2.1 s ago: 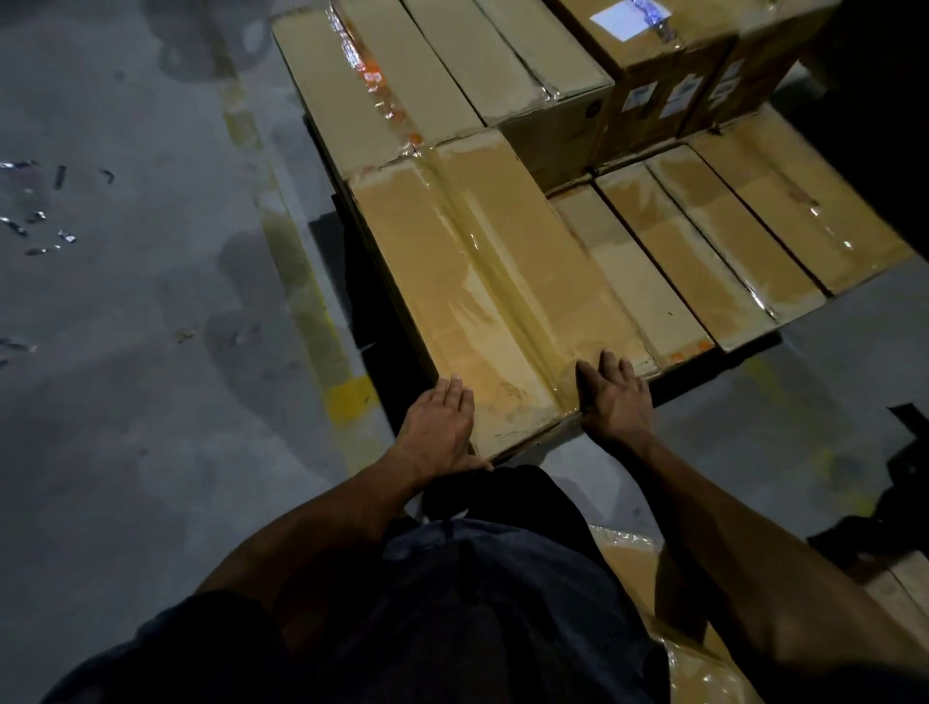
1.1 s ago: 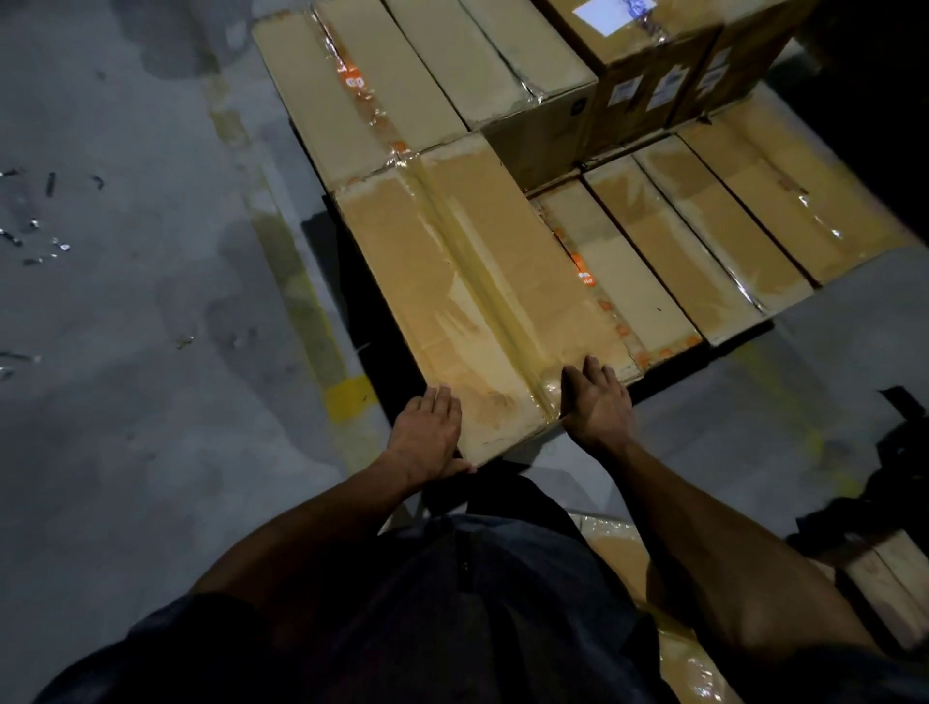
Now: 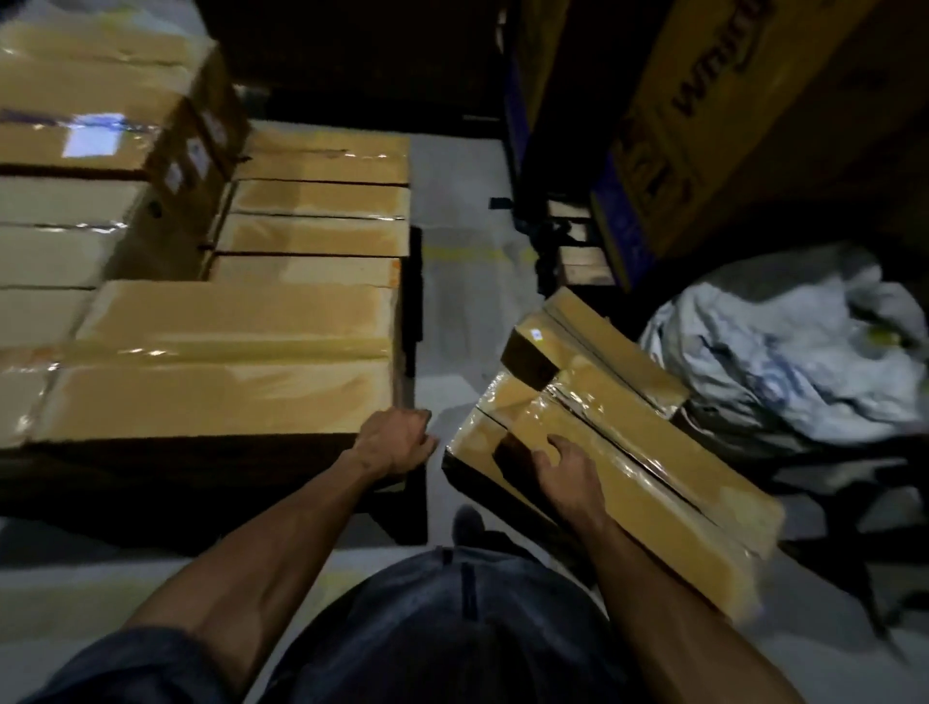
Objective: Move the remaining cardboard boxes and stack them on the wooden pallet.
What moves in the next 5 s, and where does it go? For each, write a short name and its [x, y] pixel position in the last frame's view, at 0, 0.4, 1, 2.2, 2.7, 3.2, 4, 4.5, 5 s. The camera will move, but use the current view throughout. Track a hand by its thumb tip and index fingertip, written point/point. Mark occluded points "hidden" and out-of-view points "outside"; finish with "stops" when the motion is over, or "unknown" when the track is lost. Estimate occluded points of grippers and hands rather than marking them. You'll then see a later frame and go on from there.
cardboard box with torn top and red mark: [639, 472] [639, 472] [639, 472] [626, 485] [636, 440] [628, 348] [620, 332] [620, 299] [620, 299]
left hand: [436, 431]/[421, 424] [542, 489]/[525, 478] [645, 530]/[626, 536] [639, 494]/[622, 514] [646, 442]/[632, 450] [648, 340]/[640, 349] [637, 324]/[620, 338] [630, 395]/[616, 408] [568, 489]/[549, 509]
right hand: [536, 450]/[549, 439] [647, 526]/[660, 511] [756, 560]/[751, 536] [684, 461]/[681, 452] [704, 404]/[706, 413] [706, 317]/[704, 328] [689, 311]/[699, 317] [677, 353]/[662, 339] [593, 455]/[593, 423]

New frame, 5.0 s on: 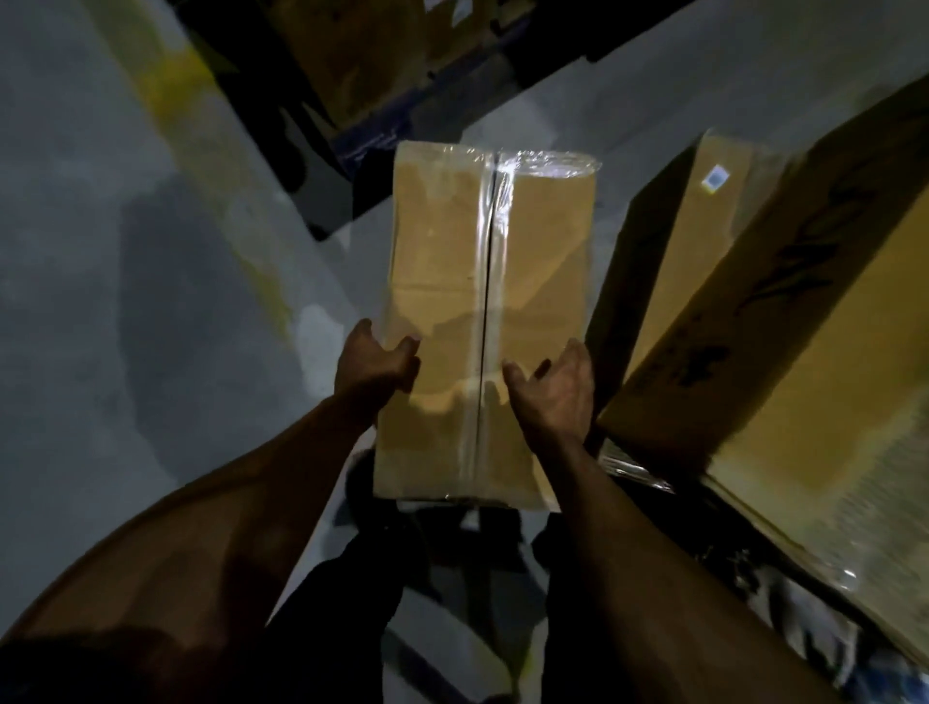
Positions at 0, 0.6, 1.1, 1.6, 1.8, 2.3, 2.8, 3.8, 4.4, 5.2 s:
cardboard box with clear-taped seam: [483, 322] [486, 321] [463, 336] [453, 271] hidden hidden hidden hidden hidden outside
left hand: [415, 335]/[376, 326] [425, 313]/[400, 320] [389, 307]/[379, 313] [111, 40]/[159, 132] unknown
right hand: [508, 357]/[580, 338] [531, 323]/[582, 334] [514, 339]/[578, 349] [690, 296]/[832, 359] unknown

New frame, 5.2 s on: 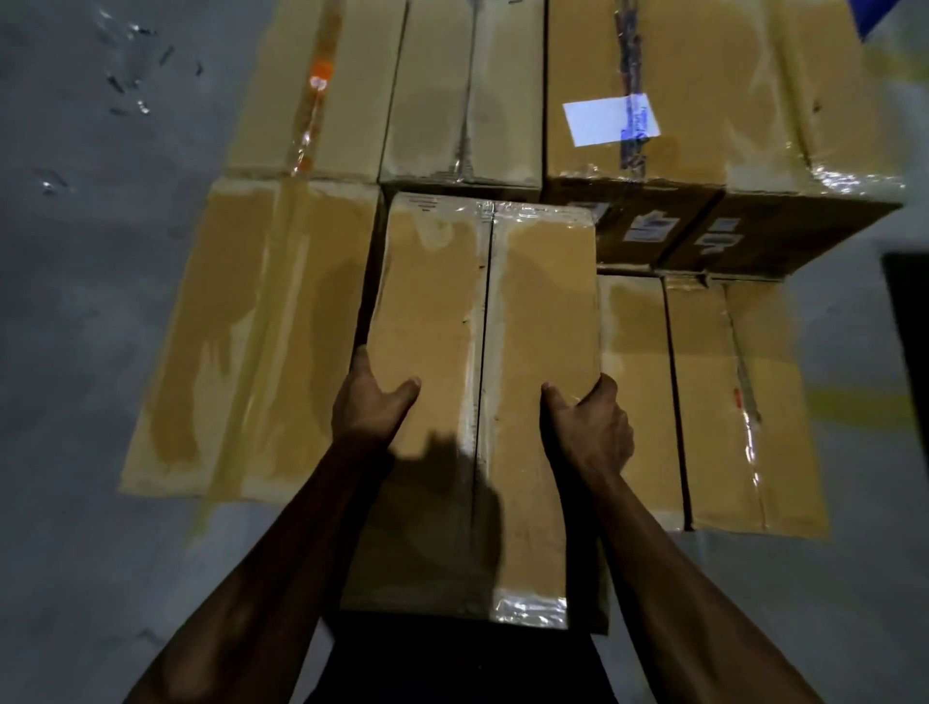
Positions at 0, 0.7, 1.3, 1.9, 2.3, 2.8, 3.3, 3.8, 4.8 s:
cardboard box with clear-taped seam: [480, 399] [461, 343] [455, 338] [446, 354] [439, 363] [437, 368] [440, 360] [436, 364] [514, 317]
left hand: [422, 374]/[368, 348] [408, 342]/[350, 311] [411, 344]/[355, 311] [373, 456]/[357, 389] [352, 528]/[353, 423] [348, 517]/[350, 424] [352, 508]/[354, 426] [349, 513]/[352, 426] [427, 500]/[433, 480]
right hand: [550, 381]/[598, 381] [519, 340]/[559, 342] [510, 339]/[555, 334] [479, 475]/[528, 429] [466, 532]/[514, 457] [468, 519]/[509, 462] [471, 518]/[508, 462] [471, 515]/[509, 464] [496, 592]/[533, 594]

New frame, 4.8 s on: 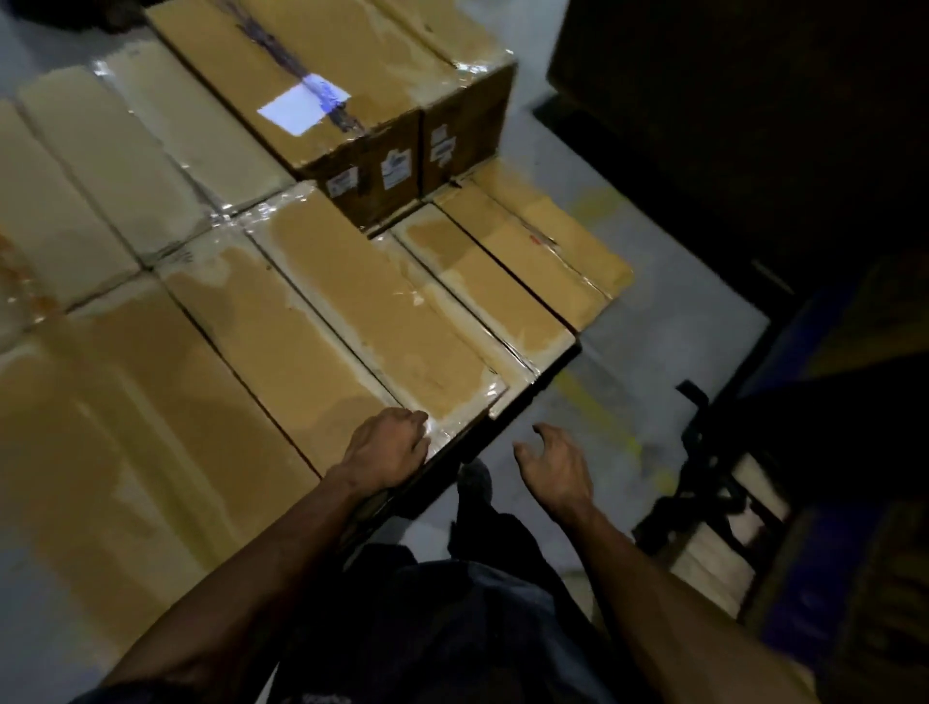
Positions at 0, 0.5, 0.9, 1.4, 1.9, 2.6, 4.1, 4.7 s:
cardboard box with torn top and red mark: hidden outside outside outside outside outside [700, 600] [699, 387]
left hand: [426, 435]/[416, 427] [481, 578]/[477, 553] outside/[570, 684] outside outside outside [704, 586]/[648, 559] [691, 323]/[641, 338]
right hand: [518, 444]/[538, 428] [581, 686]/[603, 680] outside outside outside outside outside [786, 442]/[796, 482]

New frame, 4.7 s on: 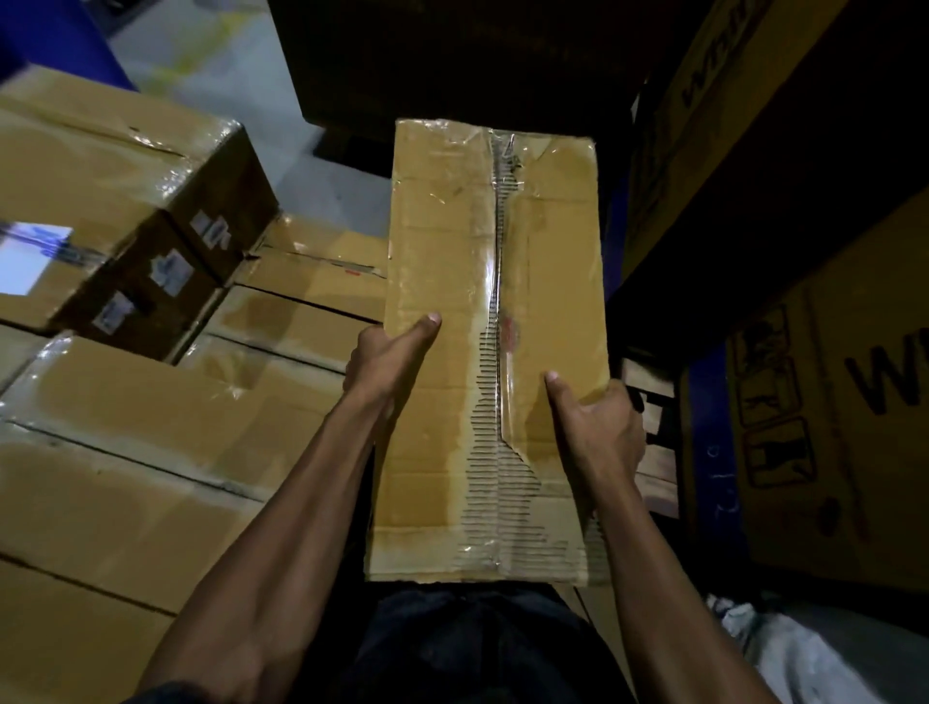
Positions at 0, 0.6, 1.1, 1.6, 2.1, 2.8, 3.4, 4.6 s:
cardboard box with torn top and red mark: [495, 348] [439, 226] [384, 216] [327, 271] [287, 313] [269, 335] [255, 323] [259, 326]
left hand: [435, 308]/[422, 334] [402, 180]/[388, 220] [355, 172]/[329, 219] [299, 250]/[232, 283] [258, 311]/[198, 355] [239, 342]/[183, 383] [287, 352]/[235, 379] [357, 428]/[308, 403]
right hand: [552, 366]/[590, 387] [496, 189]/[523, 204] [437, 151]/[460, 164] [358, 199]/[381, 201] [314, 248]/[338, 247] [294, 283]/[315, 276] [343, 309]/[324, 277] [391, 317]/[367, 303]

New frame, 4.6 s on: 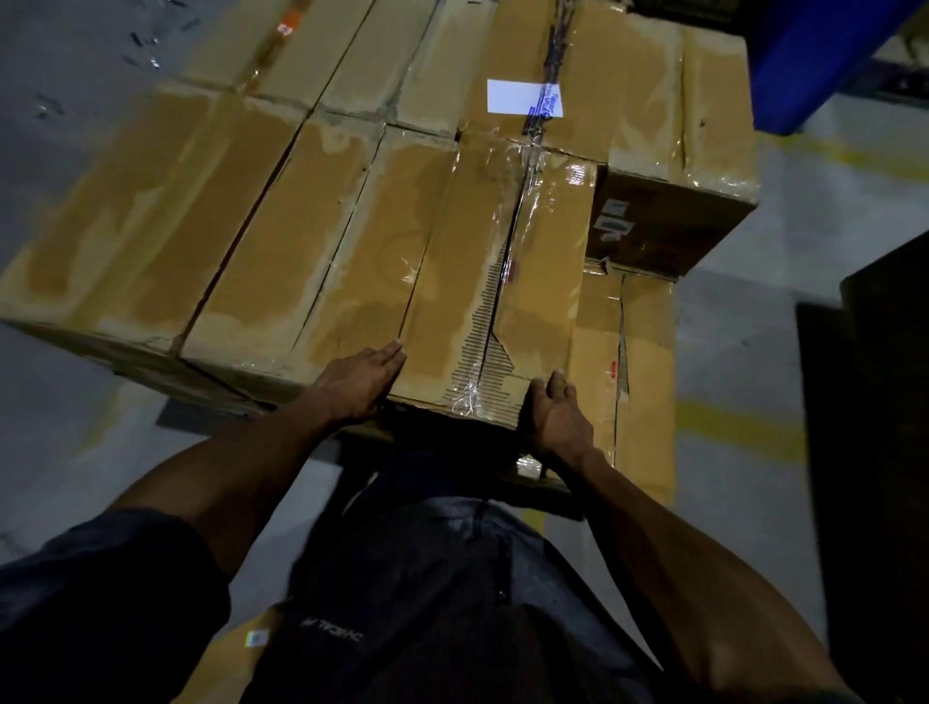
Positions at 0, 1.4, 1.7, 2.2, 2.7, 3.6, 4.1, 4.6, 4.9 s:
cardboard box with torn top and red mark: [496, 283] [508, 265] stops
left hand: [377, 398]/[400, 343] [318, 450]/[303, 425] [178, 495]/[158, 478] outside outside outside outside outside outside
right hand: [522, 417]/[539, 386] [408, 455]/[440, 422] [271, 448]/[317, 419] outside outside outside outside outside outside

